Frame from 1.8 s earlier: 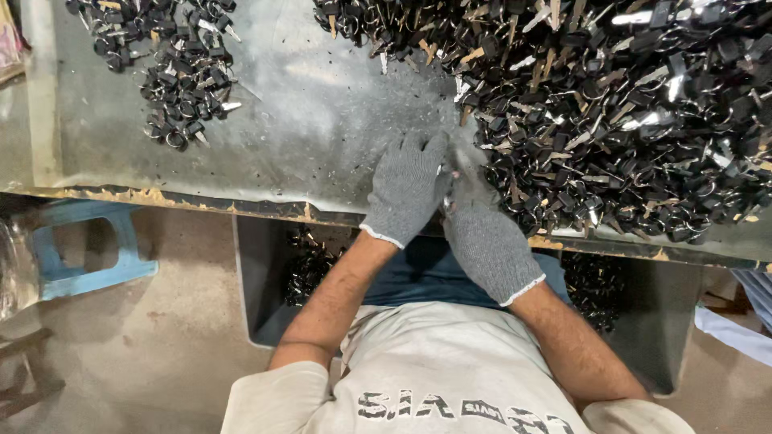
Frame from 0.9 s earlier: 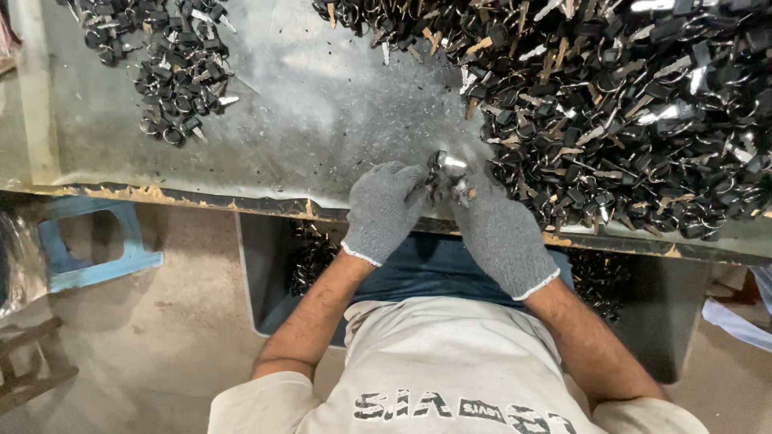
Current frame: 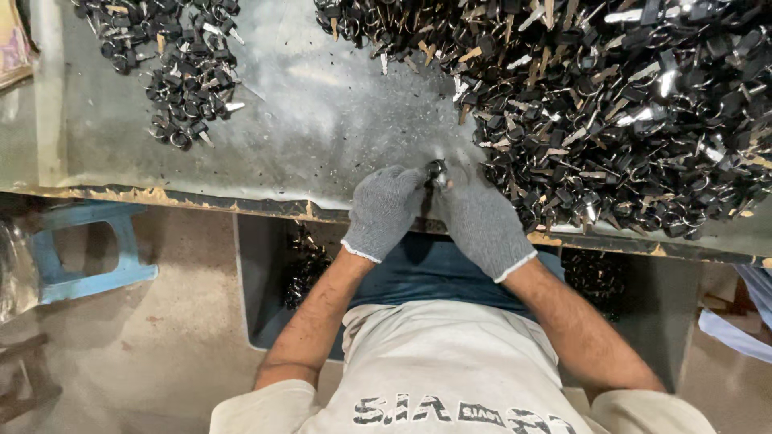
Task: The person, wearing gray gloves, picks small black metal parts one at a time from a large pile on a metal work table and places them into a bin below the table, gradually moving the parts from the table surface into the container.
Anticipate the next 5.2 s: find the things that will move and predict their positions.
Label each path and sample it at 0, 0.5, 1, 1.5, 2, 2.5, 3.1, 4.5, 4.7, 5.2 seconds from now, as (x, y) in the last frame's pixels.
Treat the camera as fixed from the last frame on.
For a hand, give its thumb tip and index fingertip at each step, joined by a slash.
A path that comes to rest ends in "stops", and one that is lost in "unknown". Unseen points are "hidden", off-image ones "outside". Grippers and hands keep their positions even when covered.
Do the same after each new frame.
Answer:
black-headed keys on a ring: (435, 171) (431, 173) (446, 170) (431, 172) (205, 82) stops
black-headed keys on a ring: hidden hidden hidden hidden (471, 132) (444, 152) (436, 152) (443, 174) (438, 171) (433, 164)
left hand: (421, 189)/(421, 179) (425, 182)/(417, 140) (421, 186)/(430, 161) (407, 170)/(408, 146) (460, 139)/(469, 111) (425, 180)/(428, 164) (424, 178)/(428, 161) (424, 184)/(423, 168) (419, 188)/(429, 163) (420, 178)/(410, 144)
right hand: (440, 199)/(441, 160) (447, 212)/(450, 169) (449, 199)/(455, 188) (445, 197)/(458, 182) (459, 214)/(470, 190) (446, 196)/(459, 161) (460, 194)/(466, 181) (456, 205)/(463, 167) (454, 201)/(458, 165) (443, 204)/(450, 159)

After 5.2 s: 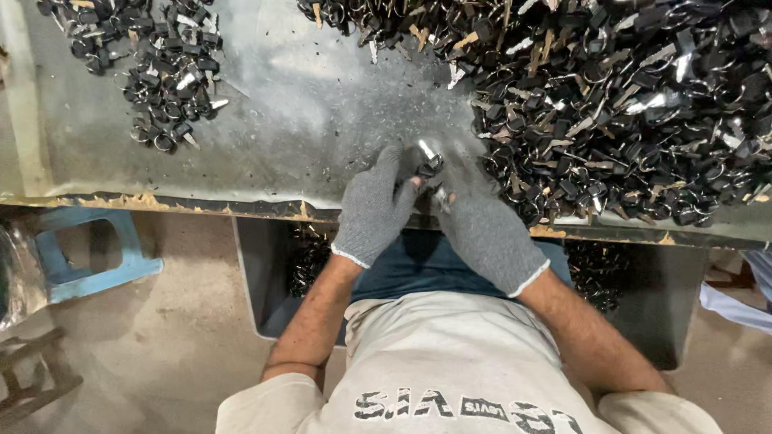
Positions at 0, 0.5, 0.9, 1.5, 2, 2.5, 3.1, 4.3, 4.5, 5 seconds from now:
black-headed keys on a ring: (428, 163) (441, 160) (438, 149) (212, 102) stops
black-headed keys on a ring: (461, 72) (461, 72) (461, 72) (456, 117) (449, 146) (448, 143) (445, 150) (432, 180) (429, 179) (425, 163)
small metal hand tool: (440, 195) (459, 176) (458, 181) (458, 188) (451, 168) (451, 170) (451, 172) (449, 184) (452, 177) (459, 162)
left hand: (414, 180)/(403, 144) (418, 177)/(418, 154) (416, 173)/(421, 152) (442, 128)/(431, 91) (425, 172)/(427, 148) (425, 171)/(435, 139) (421, 173)/(423, 154) (415, 187)/(417, 173) (415, 187)/(419, 164) (416, 184)/(403, 132)
right hand: (439, 208)/(445, 160) (453, 192)/(469, 178) (446, 182)/(456, 166) (457, 209)/(476, 158) (449, 194)/(463, 170) (451, 178)/(467, 152) (450, 193)/(461, 171) (452, 211)/(452, 198) (454, 200)/(456, 160) (446, 186)/(459, 180)

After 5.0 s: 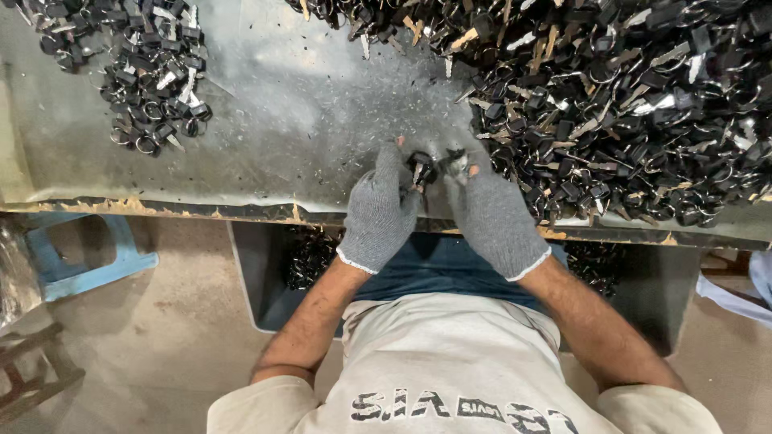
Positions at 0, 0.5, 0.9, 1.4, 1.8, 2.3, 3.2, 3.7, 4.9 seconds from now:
black-headed keys on a ring: (421, 169) (425, 168) (432, 172) (432, 166) (420, 163) (231, 70) (203, 57) stops
small metal hand tool: (457, 165) (432, 187) (438, 189) (412, 222) (435, 178) (435, 194) (436, 176) (440, 174) (449, 191)
left hand: (412, 190)/(397, 136) (414, 190)/(422, 167) (417, 199)/(419, 167) (430, 174)/(429, 136) (414, 184)/(414, 164) (411, 107)/(407, 87) (413, 189)/(420, 166) (414, 190)/(416, 169) (423, 191)/(416, 168)
right hand: (443, 190)/(457, 183) (444, 194)/(458, 186) (438, 207)/(450, 191) (417, 236)/(427, 215) (442, 187)/(458, 179) (438, 209)/(452, 173) (453, 185)/(464, 178) (435, 195)/(449, 184) (451, 211)/(465, 190)

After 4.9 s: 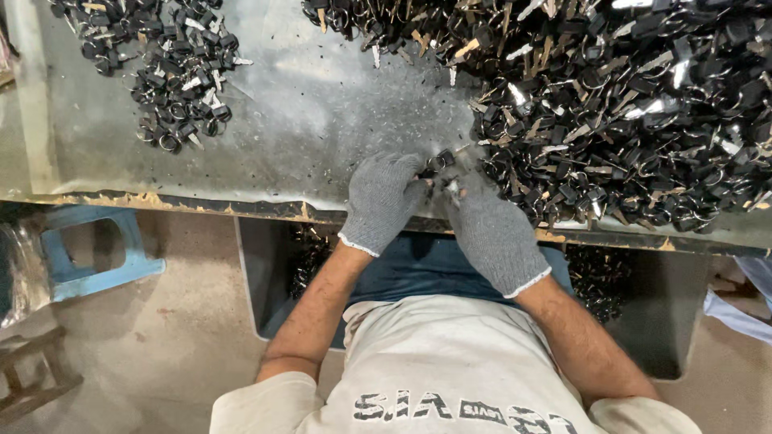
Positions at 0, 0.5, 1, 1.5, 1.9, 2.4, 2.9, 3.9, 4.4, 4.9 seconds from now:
black-headed keys on a ring: (439, 163) (445, 160) (446, 164) (436, 163) (437, 174) (380, 141) (229, 95) stops
black-headed keys on a ring: hidden hidden hidden (452, 67) (452, 67) (452, 67) (449, 71) (473, 156) (431, 169) (430, 162)
small metal hand tool: (451, 188) (449, 183) (447, 178) (446, 172) (446, 176) (446, 181) (450, 191) (447, 182) stops
left hand: (426, 187)/(420, 164) (422, 181)/(424, 169) (423, 186)/(422, 176) (418, 191)/(415, 165) (422, 199)/(417, 190) (379, 156)/(370, 141) (451, 98)/(451, 74) (459, 170)/(476, 135) (422, 183)/(423, 157) (421, 182)/(423, 157)
right hand: (453, 206)/(467, 188) (449, 199)/(452, 188) (454, 189)/(457, 178) (438, 193)/(451, 181) (454, 206)/(459, 181) (447, 200)/(452, 178) (455, 211)/(464, 199) (455, 216)/(471, 186) (446, 197)/(458, 166) (443, 195)/(448, 181)

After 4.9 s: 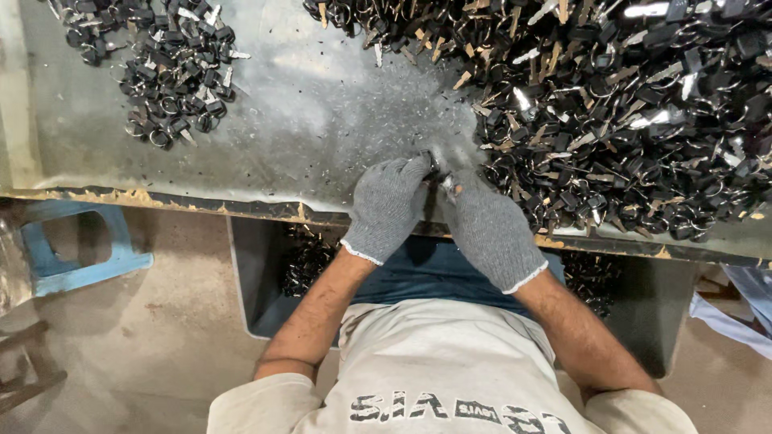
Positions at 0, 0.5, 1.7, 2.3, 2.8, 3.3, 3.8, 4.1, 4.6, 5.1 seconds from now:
small metal hand tool: (448, 183) (449, 180) (463, 189) (452, 181) (442, 173) (445, 183) stops
left hand: (424, 187)/(426, 162) (425, 187)/(425, 165) (427, 178)/(424, 153) (425, 184)/(426, 164) (422, 189)/(426, 169) (414, 191)/(424, 165) (415, 195)/(414, 178) (422, 201)/(417, 197) (426, 197)/(418, 194) (423, 201)/(422, 190)
right hand: (446, 202)/(452, 187) (446, 201)/(458, 176) (456, 204)/(474, 186) (452, 202)/(455, 190) (446, 192)/(459, 167) (443, 208)/(450, 183) (454, 212)/(456, 185) (455, 211)/(462, 168) (452, 199)/(463, 186) (444, 201)/(457, 165)

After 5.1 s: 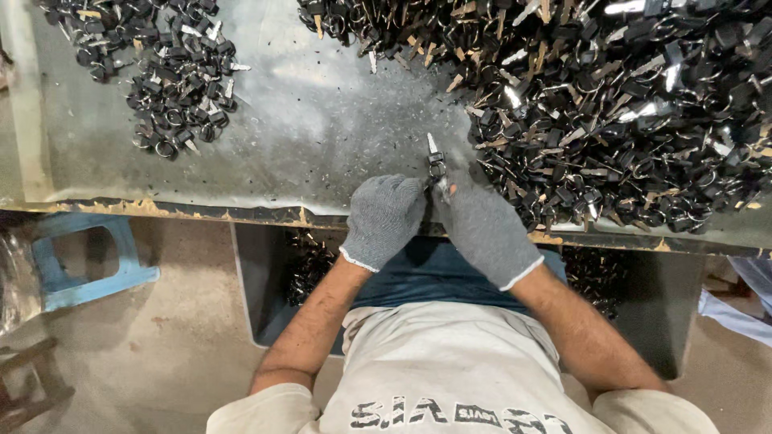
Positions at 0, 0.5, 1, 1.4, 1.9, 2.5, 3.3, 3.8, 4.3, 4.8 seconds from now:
black-headed keys on a ring: (435, 164) (223, 131) stops
black-headed keys on a ring: (461, 77) (445, 90) (439, 173) (432, 162) (430, 165) (426, 170) (434, 168) (432, 167) (430, 179) (433, 168)
small metal hand tool: (443, 186) (432, 192) (452, 188) (438, 179) (441, 178) (459, 191) (437, 195) (437, 195) (437, 194) (438, 181)
left hand: (420, 199)/(418, 188) (438, 104)/(431, 89) (428, 185)/(429, 167) (422, 185)/(426, 169) (422, 194)/(415, 180) (413, 173)/(415, 147) (420, 183)/(418, 169) (424, 183)/(427, 167) (415, 190)/(419, 165) (416, 190)/(420, 167)
right hand: (441, 198)/(452, 163) (431, 214)/(445, 187) (453, 211)/(470, 186) (455, 190)/(463, 171) (439, 194)/(455, 187) (451, 212)/(468, 196) (445, 202)/(454, 180) (454, 190)/(464, 176) (450, 198)/(456, 187) (437, 200)/(449, 189)

